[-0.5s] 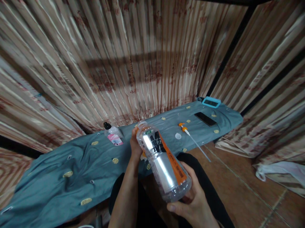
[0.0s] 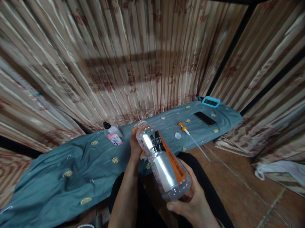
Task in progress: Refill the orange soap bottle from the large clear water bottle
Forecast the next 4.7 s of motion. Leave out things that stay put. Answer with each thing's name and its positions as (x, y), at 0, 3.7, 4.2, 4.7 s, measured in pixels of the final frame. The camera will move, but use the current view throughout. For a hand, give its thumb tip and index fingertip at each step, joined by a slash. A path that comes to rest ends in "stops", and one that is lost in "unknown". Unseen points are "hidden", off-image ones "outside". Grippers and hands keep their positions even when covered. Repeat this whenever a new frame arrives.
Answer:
right hand: (168, 209)/(176, 160) (165, 206)/(178, 162) (165, 207)/(178, 162) (164, 203)/(177, 161)

